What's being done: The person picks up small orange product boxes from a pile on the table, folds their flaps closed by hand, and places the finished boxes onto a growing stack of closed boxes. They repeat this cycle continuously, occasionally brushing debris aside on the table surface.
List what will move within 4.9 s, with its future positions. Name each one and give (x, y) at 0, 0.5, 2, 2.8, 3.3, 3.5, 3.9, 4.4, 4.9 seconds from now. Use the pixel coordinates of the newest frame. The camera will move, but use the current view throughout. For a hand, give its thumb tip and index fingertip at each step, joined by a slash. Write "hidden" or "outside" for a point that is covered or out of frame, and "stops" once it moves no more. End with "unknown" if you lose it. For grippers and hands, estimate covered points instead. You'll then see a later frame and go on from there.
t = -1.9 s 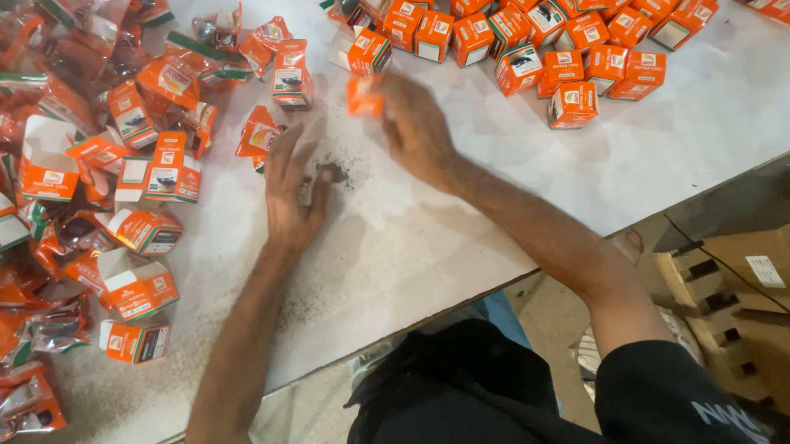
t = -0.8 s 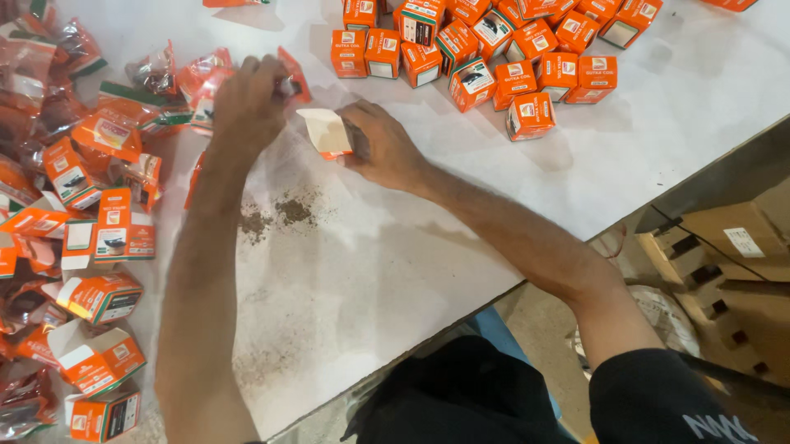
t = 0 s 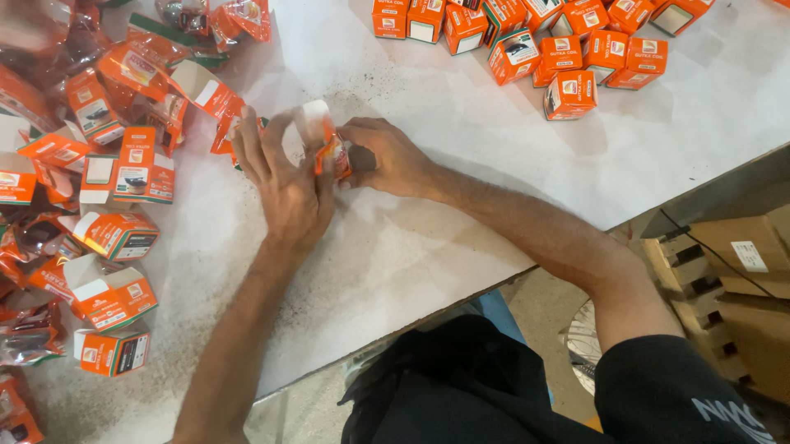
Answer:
small orange product box: (326, 143) (323, 142) (332, 153) stops
left hand: (327, 163)/(316, 140) (321, 149)/(324, 138) (336, 171)/(329, 157) (337, 174)/(324, 158) (336, 178)/(317, 151) (335, 179)/(317, 148) stops
right hand: (343, 190)/(330, 138) (342, 188)/(335, 121) (346, 176)/(342, 135) (349, 176)/(331, 148) (343, 177)/(329, 143) (344, 174)/(330, 141) (345, 174)/(332, 141) (344, 174)/(331, 137) (344, 179)/(324, 134)

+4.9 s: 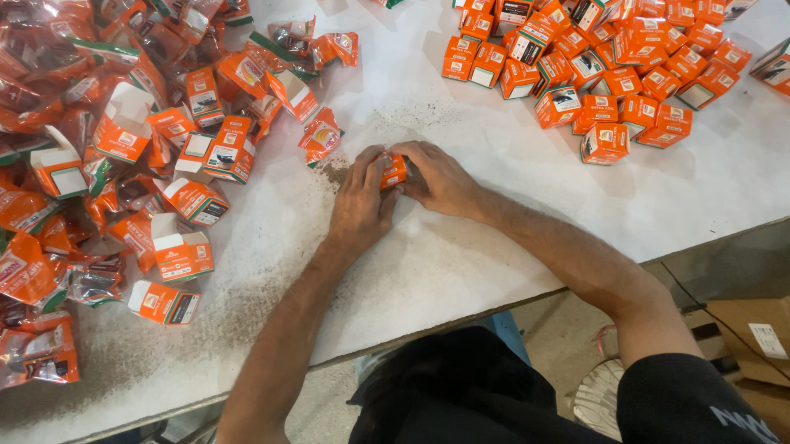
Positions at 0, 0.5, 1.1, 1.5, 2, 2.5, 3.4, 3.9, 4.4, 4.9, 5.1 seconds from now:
small orange product box: (393, 170) (392, 167) (393, 166) (401, 145) hidden hidden hidden hidden hidden hidden hidden
small orange product box: (293, 95) (293, 95) (293, 95) (293, 95) (354, 85) (388, 159) (391, 176) (383, 167) stops
orange and clear plastic packet: (321, 137) (321, 137) (321, 137) (321, 137) (321, 137) (320, 131) (385, 167) (386, 166) (385, 159) (383, 161) hidden
left hand: (395, 195)/(388, 160) (387, 191)/(387, 161) (384, 190)/(386, 159) (358, 167)/(354, 143) (346, 98)/(343, 82) (326, 144)/(317, 126) (374, 176)/(380, 171) (375, 169)/(355, 135) (385, 159)/(374, 168) (363, 159)/(374, 157) (376, 162)/(374, 164)
right hand: (399, 193)/(392, 152) (399, 188)/(394, 164) (397, 191)/(391, 146) (414, 160)/(406, 116) (400, 157)/(424, 93) (388, 186)/(391, 129) (388, 196)/(392, 162) (387, 195)/(389, 155) (391, 189)/(402, 122) (398, 188)/(389, 156) (396, 189)/(390, 159)

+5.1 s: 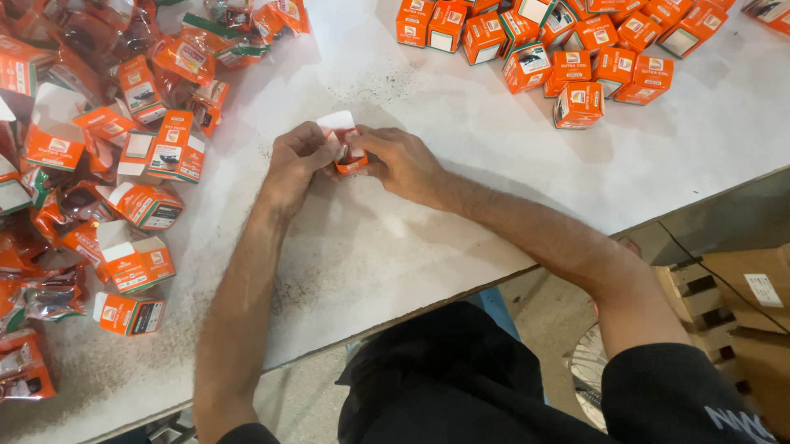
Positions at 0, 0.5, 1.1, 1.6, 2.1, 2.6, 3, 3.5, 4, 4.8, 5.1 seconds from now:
small orange product box: (346, 146) (348, 149) (354, 152) (343, 137) (434, 52) stops
small orange product box: (176, 147) (176, 147) (176, 147) (176, 147) (157, 152) (330, 181) (326, 171) (346, 149) (345, 153) (336, 149) (336, 148)
orange and clear plastic packet: (209, 104) (209, 104) (209, 104) (209, 104) (209, 104) (209, 104) (229, 107) (272, 129) (337, 143) (340, 148) (337, 150)
left hand: (336, 144)/(335, 147) (348, 161)/(345, 138) (353, 171)/(349, 161) (322, 156)/(312, 134) (219, 148)/(207, 130) (285, 121)/(276, 109) (250, 124)/(228, 100) (284, 132)/(256, 97) (329, 157)/(314, 132) (341, 145)/(342, 131) (317, 152)/(330, 140)
right hand: (361, 171)/(350, 140) (356, 169)/(364, 136) (362, 170)/(366, 133) (374, 153)/(367, 130) (345, 165)/(339, 114) (332, 202)/(328, 154) (341, 194)/(336, 174) (361, 175)/(350, 133) (354, 177)/(347, 124) (351, 178)/(350, 124) (355, 178)/(338, 145)

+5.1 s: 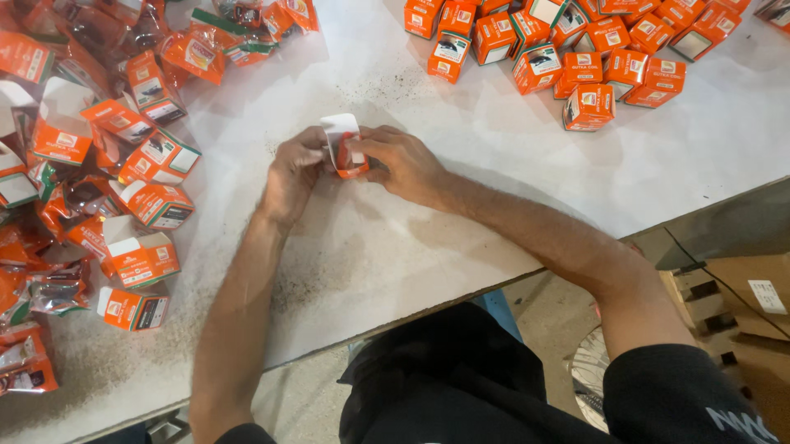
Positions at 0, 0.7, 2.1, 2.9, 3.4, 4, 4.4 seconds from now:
small orange product box: (346, 148) (352, 151) (409, 42) stops
small orange product box: (160, 159) (160, 159) (375, 91) (352, 127) (350, 140) (340, 140) (335, 142)
orange and clear plastic packet: (290, 16) (290, 16) (308, 13) (304, 137) (349, 146) (344, 141) hidden
left hand: (327, 152)/(339, 140) (349, 166)/(349, 148) (309, 32)/outside (320, 148)/(286, 131) (362, 166)/(350, 142) (343, 149)/(324, 129) (341, 144)/(336, 137)
right hand: (364, 179)/(347, 145) (359, 175)/(365, 136) (376, 124)/(382, 76) (369, 154)/(362, 111) (361, 165)/(350, 118) (357, 169)/(354, 113) (368, 173)/(345, 128)

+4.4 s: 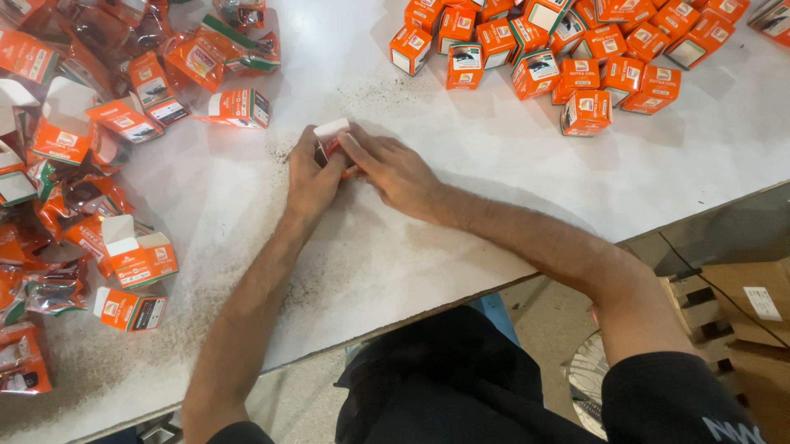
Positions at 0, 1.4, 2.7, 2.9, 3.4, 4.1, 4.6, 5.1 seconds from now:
small orange product box: (239, 107) (239, 107) (363, 101) (355, 124) (346, 145) (349, 142) (344, 143) (343, 146)
orange and clear plastic packet: (244, 47) (244, 47) (244, 47) (224, 33) (284, 130) (353, 147) (347, 145) (341, 150)
left hand: (341, 148)/(336, 141) (346, 165)/(341, 152) (297, 86)/(294, 21) (272, 70)/(265, 15) (300, 145)/(293, 113) (368, 171)/(355, 145) (337, 142)/(335, 137) (320, 146)/(334, 141)
right hand: (367, 177)/(346, 132) (359, 173)/(356, 135) (360, 138)/(362, 92) (358, 153)/(362, 103) (355, 173)/(349, 129) (364, 168)/(350, 119) (351, 172)/(361, 111) (361, 169)/(351, 141)

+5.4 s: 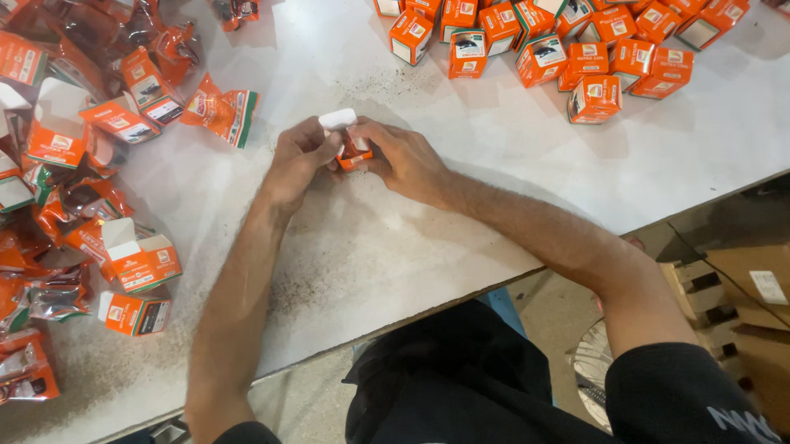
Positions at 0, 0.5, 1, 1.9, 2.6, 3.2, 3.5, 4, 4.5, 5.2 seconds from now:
small orange product box: (347, 141) (349, 141) (356, 143) hidden (443, 24) stops
small orange product box: (120, 122) (120, 122) (120, 122) (116, 120) (352, 134) (348, 131) (358, 152) (338, 137) stops
orange and clear plastic packet: (221, 111) (221, 111) (221, 111) (221, 111) (232, 115) (291, 132) (345, 141) (349, 140) (336, 140) hidden
left hand: (336, 134)/(345, 130) (344, 137)/(350, 129) (357, 157)/(350, 139) (143, 144)/(142, 121) (240, 143)/(240, 110) (313, 149)/(278, 122) (345, 159)/(337, 131) (349, 149)/(341, 134) (342, 143)/(331, 132) (328, 137)/(326, 122)
right hand: (364, 164)/(355, 128) (360, 165)/(351, 128) (363, 164)/(371, 127) (356, 135)/(358, 82) (362, 158)/(337, 114) (362, 162)/(360, 97) (352, 171)/(342, 125) (358, 170)/(343, 119) (366, 170)/(343, 120) (361, 167)/(349, 138)

